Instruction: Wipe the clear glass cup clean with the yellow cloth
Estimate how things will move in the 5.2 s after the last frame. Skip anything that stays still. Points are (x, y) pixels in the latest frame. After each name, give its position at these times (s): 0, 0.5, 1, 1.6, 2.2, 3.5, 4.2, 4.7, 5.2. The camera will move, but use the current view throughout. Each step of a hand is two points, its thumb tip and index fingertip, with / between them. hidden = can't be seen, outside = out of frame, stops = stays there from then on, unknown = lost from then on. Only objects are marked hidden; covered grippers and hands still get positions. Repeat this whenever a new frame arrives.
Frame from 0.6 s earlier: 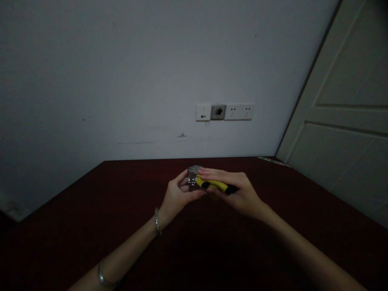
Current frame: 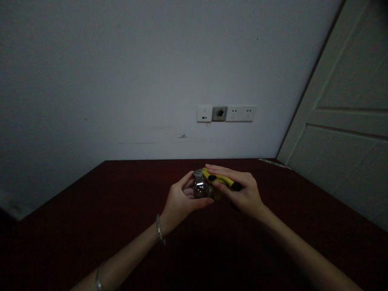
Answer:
clear glass cup: (203, 186) (206, 191) (197, 192) (197, 194) (206, 195) (205, 181) (203, 181) (207, 180) (205, 184)
yellow cloth with black edges: (222, 182) (222, 182) (212, 196) (214, 202) (220, 183) (222, 176) (216, 176) (220, 173) (219, 176)
left hand: (212, 201)/(201, 174) (216, 212)/(204, 176) (215, 207)/(204, 179) (215, 210)/(206, 180) (219, 217)/(204, 177) (216, 195)/(207, 173) (210, 187)/(209, 178) (210, 211)/(203, 165) (215, 207)/(200, 166)
right hand: (214, 184)/(207, 172) (214, 174)/(208, 167) (220, 197)/(197, 188) (221, 201)/(196, 197) (216, 187)/(204, 173) (212, 201)/(212, 156) (203, 201)/(208, 157) (206, 190)/(212, 154) (204, 191)/(208, 159)

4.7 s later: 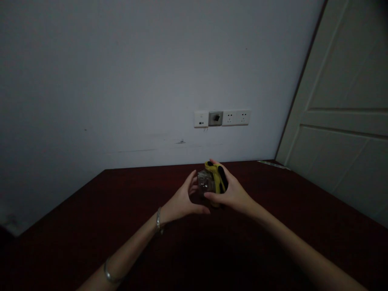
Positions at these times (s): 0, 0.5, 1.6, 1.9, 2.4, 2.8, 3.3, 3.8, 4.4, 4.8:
clear glass cup: (206, 185) (204, 188) (205, 195) (205, 196) (206, 199) (206, 200) (203, 197) (204, 200) stops
yellow cloth with black edges: (218, 177) (217, 180) (220, 182) (219, 184) (221, 184) (221, 186) (217, 193) (216, 195) (212, 186) (210, 197)
left hand: (210, 215)/(202, 170) (215, 211)/(199, 171) (215, 214)/(200, 175) (214, 216)/(200, 175) (214, 223)/(202, 178) (215, 223)/(202, 178) (214, 214)/(200, 175) (215, 217)/(200, 176) stops
right hand: (205, 195)/(210, 160) (203, 196)/(206, 164) (215, 182)/(207, 170) (215, 191)/(206, 175) (215, 190)/(206, 177) (217, 195)/(205, 180) (218, 196)/(202, 184) (216, 196)/(201, 188) (217, 190)/(200, 180) (219, 199)/(198, 192)

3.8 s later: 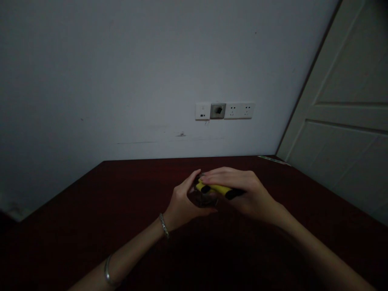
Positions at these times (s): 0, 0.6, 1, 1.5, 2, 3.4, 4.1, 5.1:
clear glass cup: (204, 194) (205, 194) (203, 196) (201, 193) (205, 193) (197, 180) (199, 181) (207, 192)
yellow cloth with black edges: (219, 190) (214, 181) (212, 192) (213, 200) (222, 179) (224, 181) (225, 183) (226, 180)
left hand: (215, 212)/(200, 170) (216, 212)/(202, 172) (215, 210)/(203, 171) (214, 207)/(201, 171) (217, 214)/(201, 169) (209, 196)/(195, 166) (211, 198)/(197, 169) (217, 214)/(203, 173)
right hand: (217, 191)/(202, 182) (218, 185)/(201, 174) (221, 194)/(199, 187) (224, 200)/(199, 194) (217, 185)/(206, 173) (218, 188)/(207, 173) (220, 187)/(207, 175) (219, 178)/(210, 168)

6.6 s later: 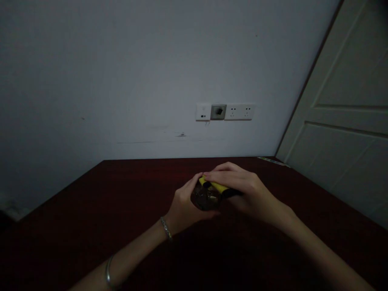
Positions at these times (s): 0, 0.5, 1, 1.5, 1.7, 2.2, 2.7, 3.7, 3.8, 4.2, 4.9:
clear glass cup: (206, 196) (200, 190) (200, 182) (201, 190) (200, 184) (204, 186) (206, 189) (204, 192) (203, 192) (199, 179) (208, 188)
yellow cloth with black edges: (219, 188) (216, 195) (222, 197) (219, 193) (213, 207) (226, 181) (229, 182) (228, 175) (231, 174) (238, 172) (233, 176)
left hand: (217, 213)/(205, 174) (213, 205)/(200, 171) (211, 199)/(199, 170) (216, 207)/(203, 174) (209, 197)/(202, 175) (215, 205)/(202, 171) (217, 211)/(203, 170) (193, 183)/(211, 186) (188, 178)/(211, 187) (186, 162)/(212, 181) (198, 167)/(219, 186)
right hand: (226, 188)/(204, 180) (226, 194)/(201, 187) (223, 197)/(204, 190) (224, 191)/(203, 185) (222, 205)/(196, 200) (224, 182)/(211, 171) (224, 184)/(212, 172) (224, 173)/(217, 162) (227, 171)/(220, 160) (234, 171)/(227, 158) (242, 180)/(220, 164)

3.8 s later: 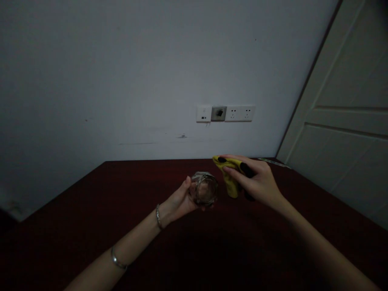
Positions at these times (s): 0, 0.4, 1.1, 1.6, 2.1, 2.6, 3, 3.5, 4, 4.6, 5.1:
clear glass cup: (204, 189) (199, 177) (208, 186) (206, 193) (207, 191) (207, 190) (207, 190) (205, 189) (199, 178) (195, 178) (194, 177)
yellow cloth with black edges: (230, 171) (237, 169) (232, 172) (222, 188) (228, 180) (233, 178) (235, 177) (234, 177) (230, 175) (227, 187) (219, 199)
left hand: (189, 176)/(211, 185) (187, 161)/(212, 179) (199, 166)/(219, 184) (200, 171)/(212, 175) (201, 171)/(215, 182) (198, 170)/(216, 185) (193, 168)/(221, 190) (190, 166)/(221, 192) (184, 163)/(212, 176) (182, 163)/(208, 172) (184, 165)/(199, 170)
right hand: (226, 169)/(220, 158) (233, 168)/(226, 156) (241, 177)/(220, 161) (229, 186)/(208, 177) (228, 183)/(213, 173) (228, 182)/(219, 169) (229, 180)/(220, 168) (229, 180)/(220, 168) (228, 180)/(218, 163) (227, 185)/(210, 176) (227, 195)/(203, 190)

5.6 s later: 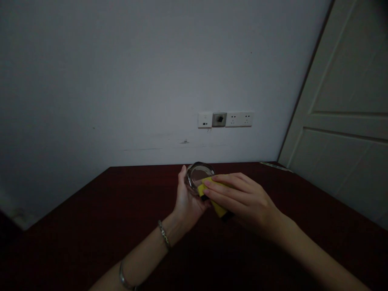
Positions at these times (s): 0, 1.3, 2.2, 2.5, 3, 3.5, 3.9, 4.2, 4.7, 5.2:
clear glass cup: (199, 179) (211, 184) (212, 199) (203, 193) (196, 187) (198, 180) (202, 181) (206, 179) (209, 178) (210, 189)
yellow cloth with black edges: (216, 204) (223, 208) (247, 192) (241, 190) (233, 198) (220, 215) (220, 214) (218, 213) (217, 209) (234, 183)
left hand: (187, 168)/(207, 174) (204, 179)/(215, 182) (193, 182)/(223, 192) (184, 172)/(220, 199) (181, 171)/(215, 185) (183, 166)/(211, 178) (185, 167)/(209, 179) (189, 167)/(207, 180) (203, 179)/(208, 186) (206, 183)/(216, 183)
right hand: (221, 200)/(205, 194) (225, 202)/(209, 196) (246, 193)/(231, 183) (242, 189)/(225, 182) (237, 196)/(220, 190) (222, 213)/(205, 206) (220, 214)/(204, 206) (221, 213)/(203, 204) (223, 211)/(205, 200) (229, 183)/(219, 173)

